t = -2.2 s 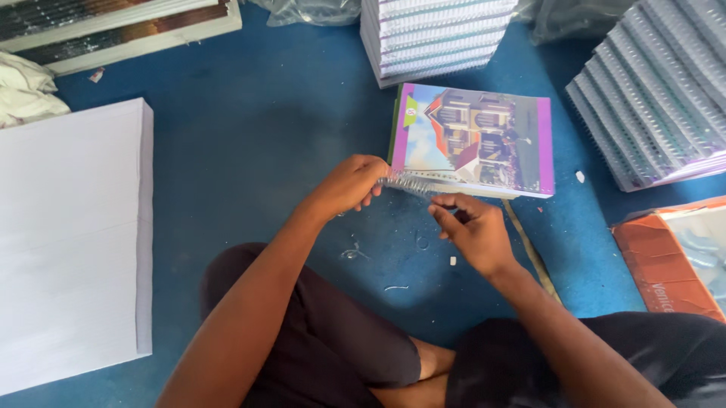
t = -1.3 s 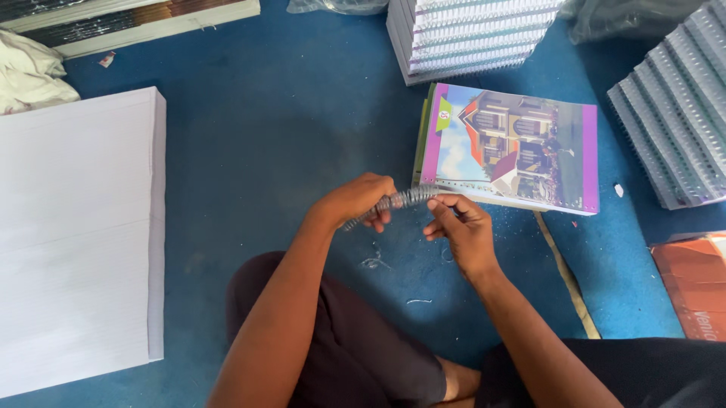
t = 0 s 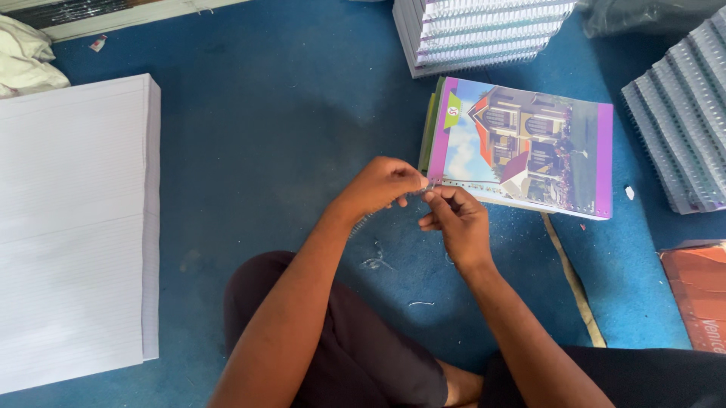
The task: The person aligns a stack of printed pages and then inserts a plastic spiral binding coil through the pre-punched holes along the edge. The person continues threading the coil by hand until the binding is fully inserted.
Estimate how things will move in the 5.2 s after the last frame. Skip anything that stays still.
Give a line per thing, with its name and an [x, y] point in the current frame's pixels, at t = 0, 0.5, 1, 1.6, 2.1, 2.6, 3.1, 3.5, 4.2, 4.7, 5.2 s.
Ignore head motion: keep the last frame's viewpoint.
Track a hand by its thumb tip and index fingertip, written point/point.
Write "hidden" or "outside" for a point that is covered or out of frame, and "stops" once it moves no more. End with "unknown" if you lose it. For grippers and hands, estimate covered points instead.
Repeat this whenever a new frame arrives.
clear plastic spiral coil: [395, 197] [399, 198] [398, 207] [402, 204] [401, 205] [406, 200] [397, 198] [397, 198] [401, 193] [409, 195] [413, 185]
right hand: [430, 196]/[425, 193] [429, 192]/[423, 195] [433, 191]/[427, 192] [439, 190]/[431, 190] [439, 187]/[430, 189] [440, 185]/[430, 188] [439, 178]/[428, 187] [429, 187]/[425, 192] [447, 185]/[428, 189] [443, 180]/[426, 182] [441, 182]/[427, 181]

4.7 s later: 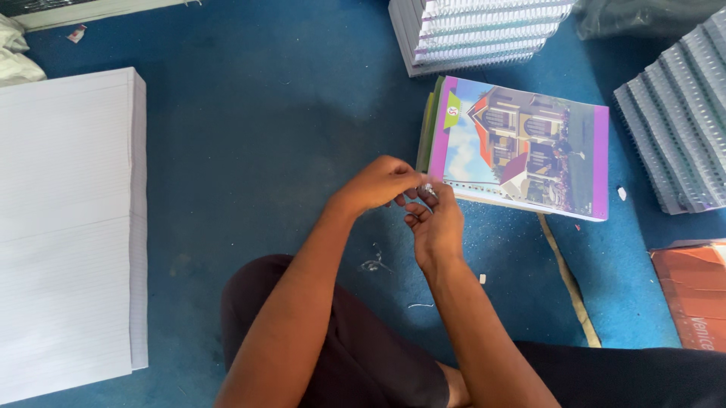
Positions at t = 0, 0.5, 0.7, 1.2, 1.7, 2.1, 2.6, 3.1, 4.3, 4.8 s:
clear plastic spiral coil: [404, 195] [408, 184] [407, 187] [407, 182] [403, 187] [403, 187] [406, 181] [411, 186] [412, 182] [407, 191]
left hand: [425, 175]/[420, 186] [419, 184]/[417, 182] [415, 175]/[412, 184] [419, 185]/[417, 179] [424, 162]/[410, 175] [414, 178]/[411, 177] [425, 188]/[417, 181] [423, 179]/[416, 184] stops
right hand: [438, 180]/[421, 182] [436, 182]/[422, 180] [431, 177]/[419, 185] [440, 170]/[419, 191] [426, 185]/[427, 185] [433, 174]/[420, 184] [437, 176]/[422, 194] [443, 187]/[441, 195] [451, 174]/[432, 182] [442, 182]/[440, 177]

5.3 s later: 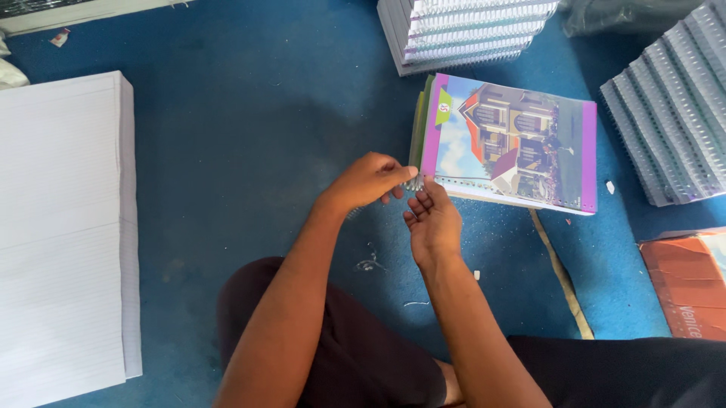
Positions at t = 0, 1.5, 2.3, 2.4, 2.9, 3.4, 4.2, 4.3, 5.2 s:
left hand: [414, 173]/[405, 182] [422, 187]/[413, 181] [411, 188]/[408, 177] [408, 176]/[405, 182] [408, 178]/[402, 184] [413, 199]/[406, 175] [414, 195]/[410, 174] [414, 188]/[410, 181] [411, 177]/[403, 176]
right hand: [432, 178]/[423, 185] [447, 176]/[428, 185] [439, 172]/[425, 180] [433, 178]/[424, 179] [435, 178]/[423, 186] [441, 186]/[435, 187] [445, 174]/[422, 190] [445, 173]/[422, 185] [433, 188]/[432, 183]

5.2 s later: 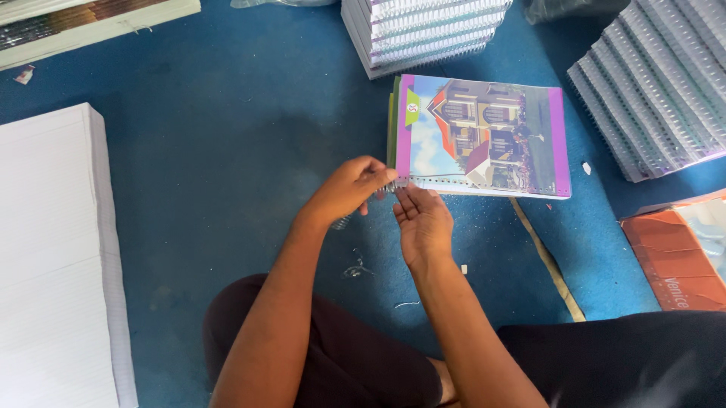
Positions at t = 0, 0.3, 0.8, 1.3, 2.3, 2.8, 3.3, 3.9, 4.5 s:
clear plastic spiral coil: [386, 188] [383, 185] [392, 185] [392, 189] [388, 180] [385, 185] [387, 185] [391, 183] [400, 185]
left hand: [393, 178]/[385, 178] [393, 195]/[387, 177] [392, 183]/[389, 182] [397, 176]/[387, 195] [394, 189]/[388, 180] [395, 201]/[388, 176] [397, 198]/[388, 179] [394, 194]/[386, 181] [398, 186]/[392, 189]
right hand: [416, 187]/[415, 182] [418, 171]/[407, 184] [433, 180]/[412, 183] [431, 178]/[415, 177] [423, 168]/[410, 178] [415, 170]/[408, 180] [422, 175]/[410, 182] [437, 181]/[433, 186] [442, 170]/[424, 183]

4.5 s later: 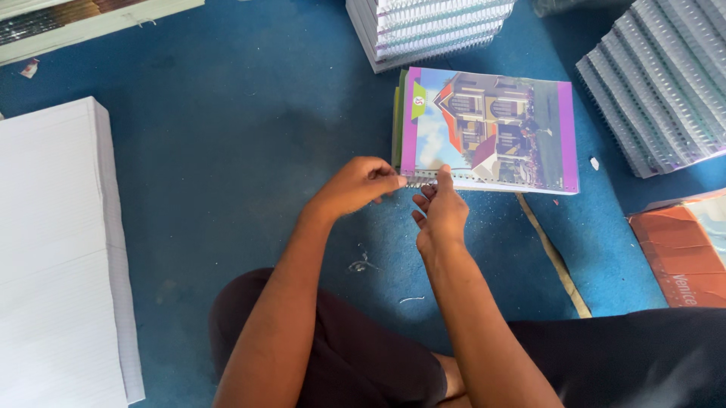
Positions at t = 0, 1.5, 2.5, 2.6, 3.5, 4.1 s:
right hand: [447, 165]/[429, 179] [431, 165]/[420, 177] [446, 160]/[422, 184] [448, 157]/[420, 185] [453, 171]/[428, 175] [433, 174]/[427, 173]

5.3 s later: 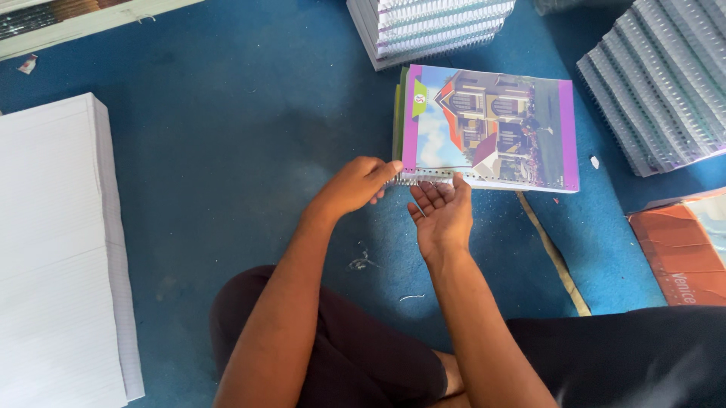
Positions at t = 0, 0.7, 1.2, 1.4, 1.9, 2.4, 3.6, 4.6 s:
left hand: [401, 164]/[388, 188] [403, 176]/[398, 181] [405, 190]/[399, 173] [404, 176]/[397, 185] [403, 179]/[396, 181] [403, 188]/[395, 172] [401, 175]/[394, 187] [402, 170]/[392, 178]
right hand: [461, 175]/[431, 176] [464, 161]/[432, 172] [464, 164]/[431, 179] [436, 172]/[428, 165] [441, 168]/[429, 173] [433, 162]/[425, 179] [474, 157]/[438, 186] [440, 176]/[436, 173]

